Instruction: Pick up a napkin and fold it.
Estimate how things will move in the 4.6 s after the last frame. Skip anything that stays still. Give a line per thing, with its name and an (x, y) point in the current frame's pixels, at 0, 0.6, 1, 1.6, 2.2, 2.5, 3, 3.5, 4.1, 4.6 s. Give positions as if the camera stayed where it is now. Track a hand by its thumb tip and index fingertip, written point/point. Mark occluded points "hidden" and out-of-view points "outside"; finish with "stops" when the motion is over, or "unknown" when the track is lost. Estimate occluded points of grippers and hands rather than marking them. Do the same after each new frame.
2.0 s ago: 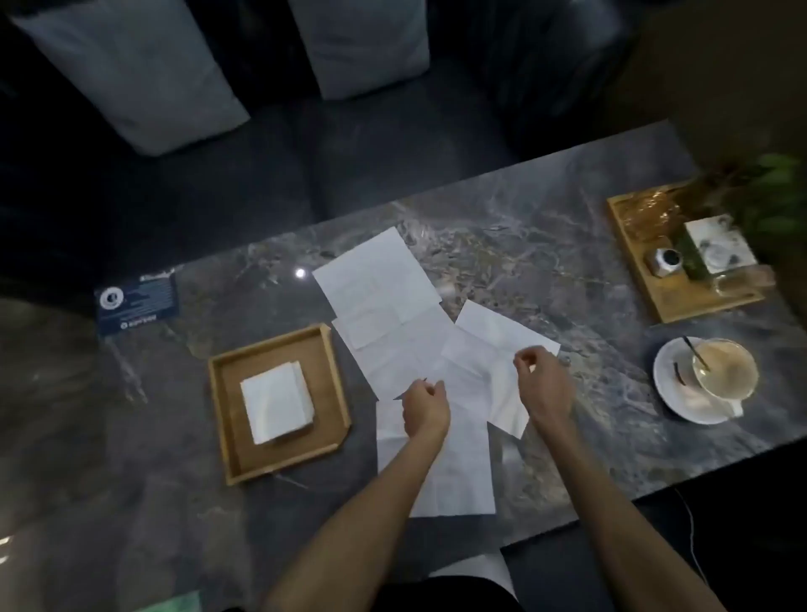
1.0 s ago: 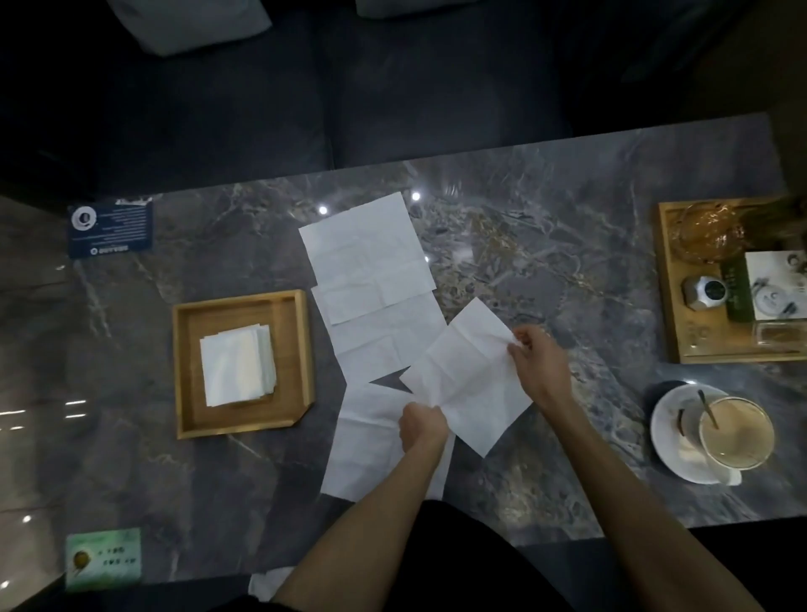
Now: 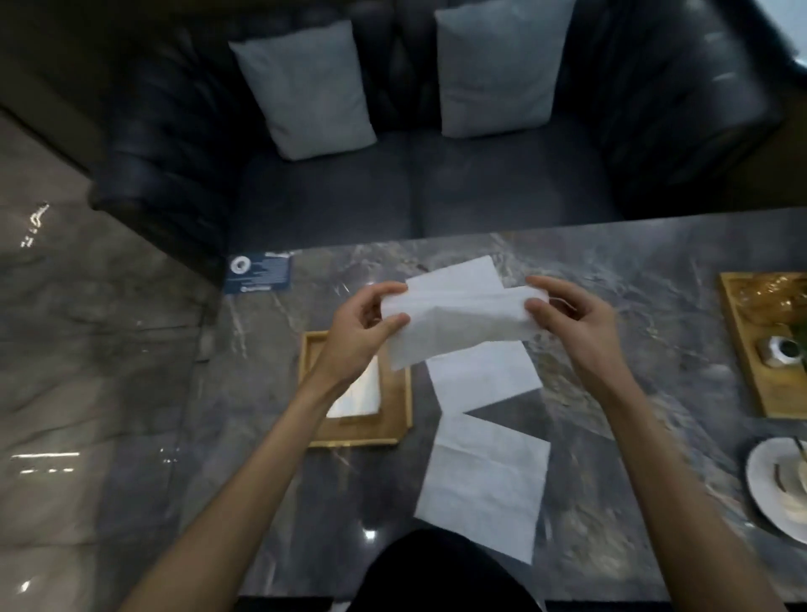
white paper napkin: (462, 323) (193, 313) (112, 273) (101, 255) (57, 232) (52, 205) (7, 187) outside outside outside
left hand: (404, 319)/(403, 294) (98, 269)/(91, 233) outside (87, 194)/(127, 192) outside/(6, 162) outside outside outside outside outside
right hand: (532, 308)/(531, 284) (298, 268)/(287, 223) (231, 195)/(216, 193) outside (75, 180)/(96, 184) (50, 126)/(62, 114) (19, 160)/(62, 164) outside/(11, 22) outside (148, 149)/(81, 62)

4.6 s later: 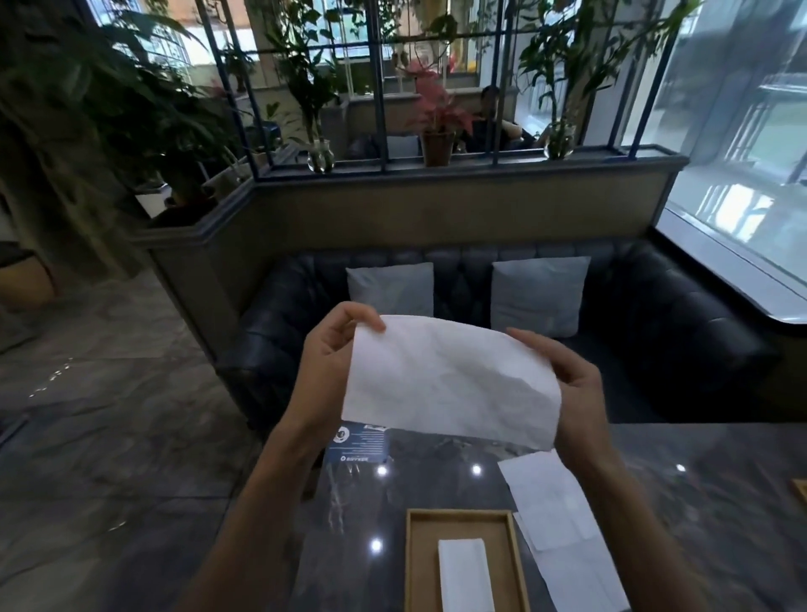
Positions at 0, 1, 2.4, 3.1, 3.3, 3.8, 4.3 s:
white paper napkin: (451, 379) (475, 346) (473, 363) (477, 355) (467, 356) (482, 370) (488, 375)
left hand: (381, 330)/(385, 331) (461, 300)/(457, 333) (444, 319)/(418, 269) (439, 295)/(438, 296) (428, 311)/(425, 297) (475, 375)/(470, 353) (454, 383)/(461, 372)
right hand: (506, 370)/(505, 335) (518, 312)/(485, 329) (500, 320)/(499, 293) (502, 361)/(499, 301) (487, 383)/(482, 342) (495, 356)/(490, 350) (516, 360)/(492, 380)

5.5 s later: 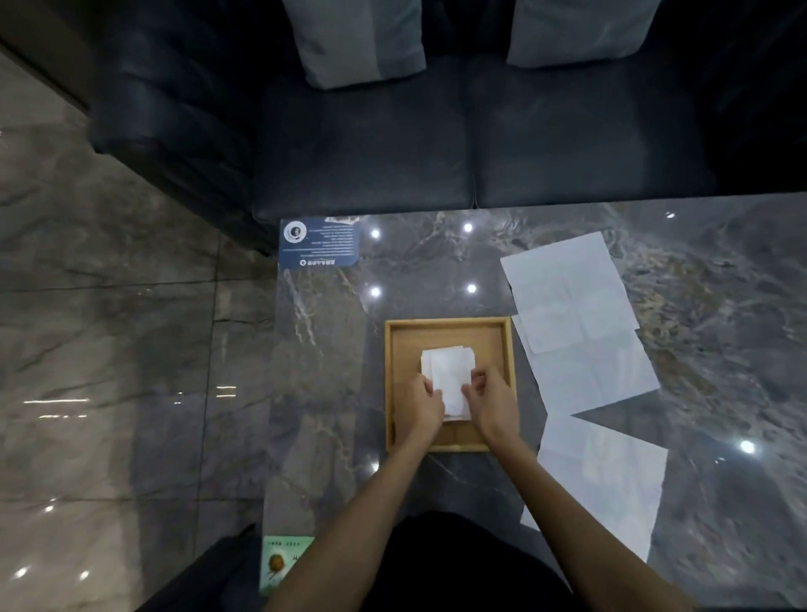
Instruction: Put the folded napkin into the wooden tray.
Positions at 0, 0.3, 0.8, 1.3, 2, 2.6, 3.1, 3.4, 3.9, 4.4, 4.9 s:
white paper napkin: (603, 482) (603, 482) (625, 509) (692, 553) hidden hidden hidden hidden hidden hidden hidden
left hand: (435, 389)/(434, 389) (452, 388)/(438, 388) (563, 516)/(532, 504) (571, 495)/(564, 496) unknown
right hand: (465, 385)/(472, 377) (510, 391)/(515, 386) (628, 459)/(633, 452) (670, 484)/(673, 459) unknown

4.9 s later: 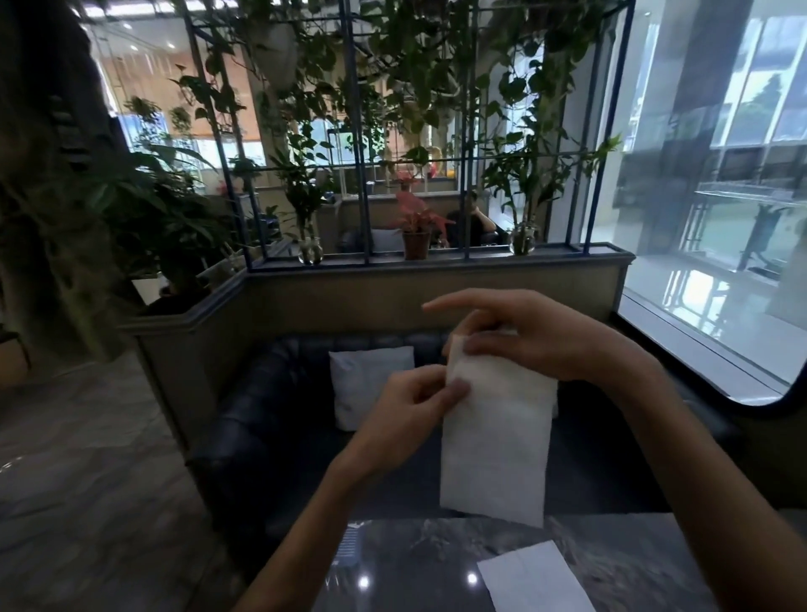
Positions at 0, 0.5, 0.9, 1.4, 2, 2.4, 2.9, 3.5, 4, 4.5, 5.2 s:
white paper napkin: (497, 432) (474, 386) (471, 402) (480, 391) (477, 392) (456, 394) (440, 435) (412, 466) (417, 503) (415, 504) (422, 555)
left hand: (463, 380)/(469, 382) (440, 357)/(451, 351) (419, 353)/(434, 331) (417, 342)/(435, 334) (429, 375)/(439, 358) (399, 389)/(424, 377) (418, 438)/(425, 417) (400, 473)/(401, 452) (409, 516)/(407, 492) (403, 511)/(403, 496) (408, 518)/(405, 522)
right hand: (465, 344)/(427, 308) (494, 368)/(484, 360) (501, 353)/(489, 350) (514, 337)/(502, 340) (491, 381)/(480, 364) (491, 368)/(471, 354) (449, 391)/(448, 352) (436, 442)/(435, 436) (442, 461)/(444, 446) (429, 491)/(428, 503) (431, 536)/(429, 530)

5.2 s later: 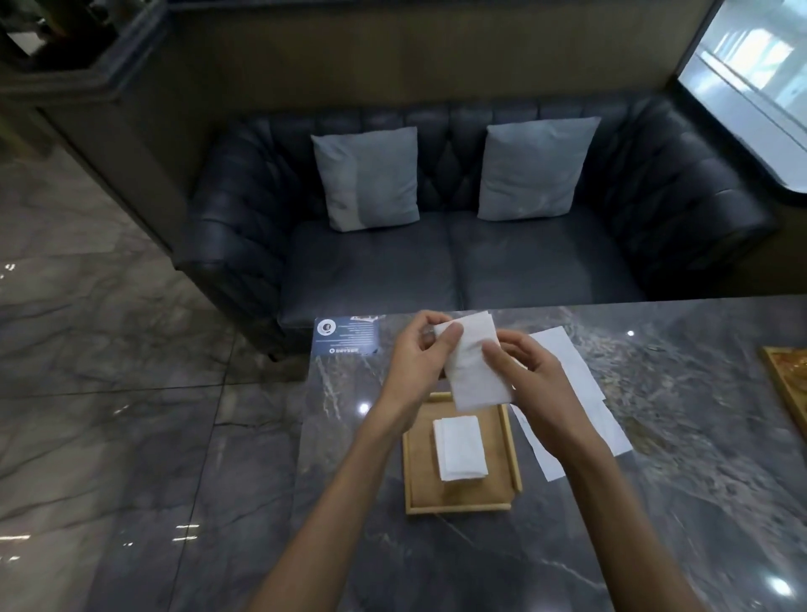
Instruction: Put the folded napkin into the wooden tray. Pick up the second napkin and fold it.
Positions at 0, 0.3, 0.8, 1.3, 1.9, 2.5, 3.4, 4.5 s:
white paper napkin: (475, 360) (481, 370) (498, 350) (468, 409) (457, 444) (460, 429) stops
white paper napkin: (564, 363) (564, 363) (564, 363) (564, 363) (564, 363) (564, 363) (575, 347) (549, 259)
left hand: (459, 324)/(455, 328) (495, 320)/(493, 307) (510, 287)/(507, 295) (454, 409)/(445, 399) (441, 441)/(437, 440) (513, 355)/(513, 364) (525, 351)/(524, 351) outside
right hand: (488, 342)/(482, 335) (495, 349)/(489, 345) (519, 334)/(515, 338) (485, 405)/(485, 399) (470, 437)/(476, 433) (603, 375)/(599, 379) (600, 359)/(601, 360) (614, 152)/(580, 173)

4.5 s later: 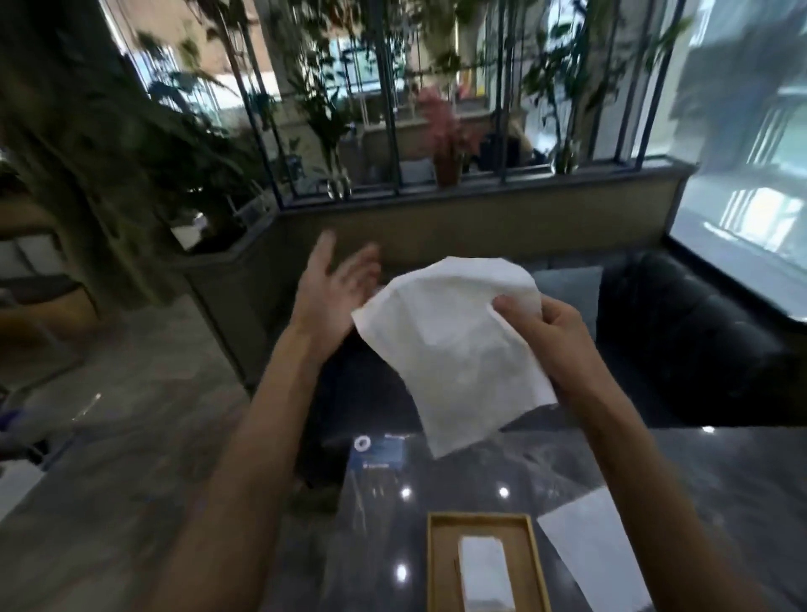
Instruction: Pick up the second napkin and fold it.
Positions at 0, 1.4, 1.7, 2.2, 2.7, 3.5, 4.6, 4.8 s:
white paper napkin: (456, 347) (563, 280) (549, 279) (532, 323) (524, 306) (536, 295) (570, 310) (555, 339)
left hand: (342, 236)/(362, 234) (455, 243)/(477, 246) (437, 246)/(471, 237) (493, 298)/(485, 253) (486, 269)/(496, 260) (497, 279)/(499, 268) (523, 312)/(517, 285) (522, 341)/(507, 312)
right hand: (499, 299)/(488, 309) (669, 248)/(682, 252) (660, 241)/(634, 233) (528, 268)/(505, 221) (556, 269)/(533, 279) (577, 220)/(546, 212) (610, 287)/(587, 293) (574, 314)/(562, 281)

